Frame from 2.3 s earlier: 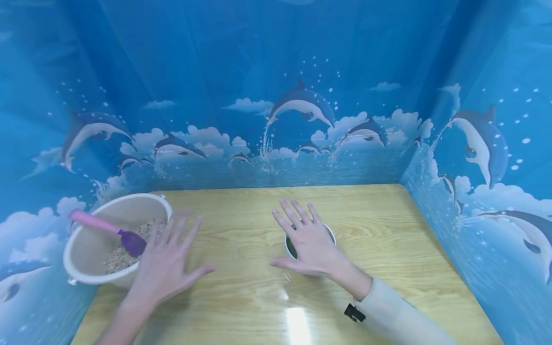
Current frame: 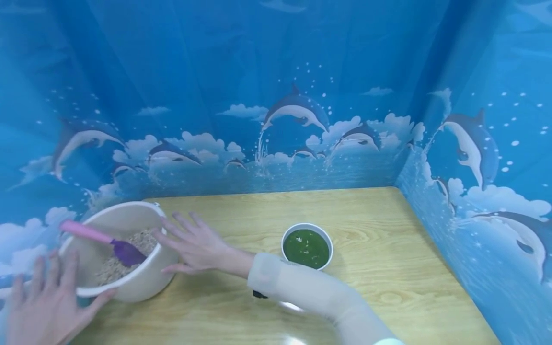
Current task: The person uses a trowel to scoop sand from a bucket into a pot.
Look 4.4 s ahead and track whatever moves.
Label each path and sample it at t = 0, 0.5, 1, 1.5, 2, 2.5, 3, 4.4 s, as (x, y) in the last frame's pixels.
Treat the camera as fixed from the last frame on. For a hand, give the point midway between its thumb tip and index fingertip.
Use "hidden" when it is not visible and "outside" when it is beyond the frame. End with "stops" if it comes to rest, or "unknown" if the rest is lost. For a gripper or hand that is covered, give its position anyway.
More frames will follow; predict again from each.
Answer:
white plastic bucket: (119, 251) (119, 252) (121, 249) (129, 247) (140, 242) (151, 238) (159, 234) (181, 224)
left hand: (94, 267) (91, 270) (94, 267) (104, 261) (117, 257) (129, 249) (137, 244) (161, 230)
right hand: (157, 252) (157, 252) (161, 253) (169, 249) (178, 246) (186, 241) (193, 237) (212, 228)

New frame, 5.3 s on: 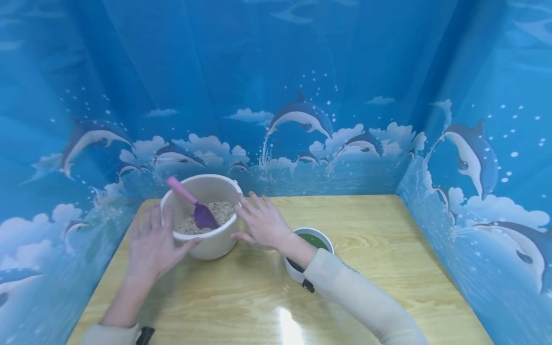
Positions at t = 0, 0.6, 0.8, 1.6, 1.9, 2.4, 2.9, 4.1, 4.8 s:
white plastic bucket: (204, 217) (210, 214) (212, 213) (220, 210) stops
purple trowel with pink handle: (196, 203) (196, 203) (196, 203) (196, 203) (196, 203) (196, 203) (196, 203) (218, 196) (217, 196)

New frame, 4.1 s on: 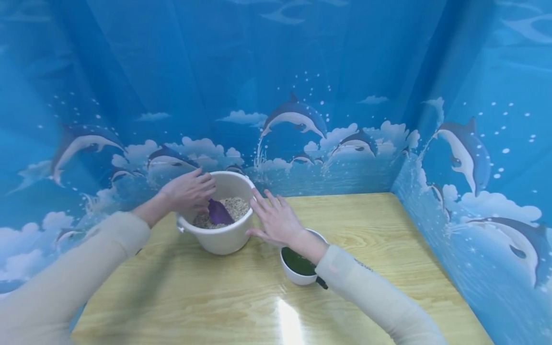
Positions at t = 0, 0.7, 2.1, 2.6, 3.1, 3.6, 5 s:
purple trowel with pink handle: (210, 200) (210, 200) (202, 191) (203, 190) (204, 191) (207, 191) (208, 199)
left hand: (209, 201) (203, 192) (198, 183) (199, 181) (202, 183) (203, 183) (205, 192)

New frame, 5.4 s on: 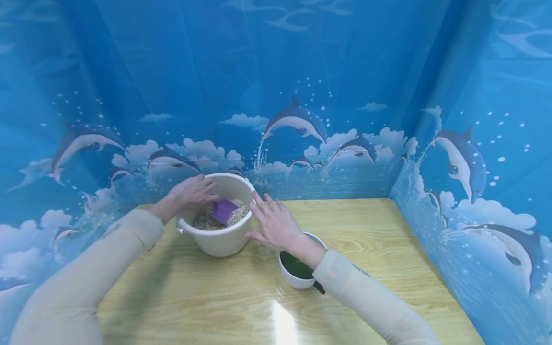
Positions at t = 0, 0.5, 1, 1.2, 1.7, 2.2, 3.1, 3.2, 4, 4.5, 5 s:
purple trowel with pink handle: (214, 203) (216, 207) (215, 209) (215, 209) (218, 210) (219, 211) (214, 208) (213, 207) (205, 204) stops
left hand: (207, 197) (208, 203) (209, 205) (211, 207) (220, 211) (219, 211) (212, 206) (210, 206) (200, 204) stops

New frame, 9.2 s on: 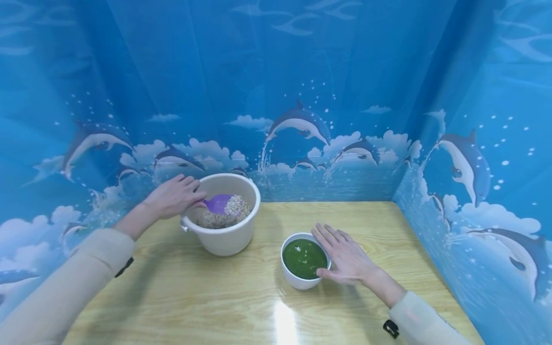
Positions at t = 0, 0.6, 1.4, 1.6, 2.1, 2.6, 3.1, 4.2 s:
purple trowel with pink handle: (206, 202) (214, 206) (238, 216) (244, 220) (256, 225) (264, 231) (271, 233) (279, 235)
left hand: (200, 203) (208, 206) (235, 216) (241, 220) (253, 224) (260, 230) (268, 232) (276, 233)

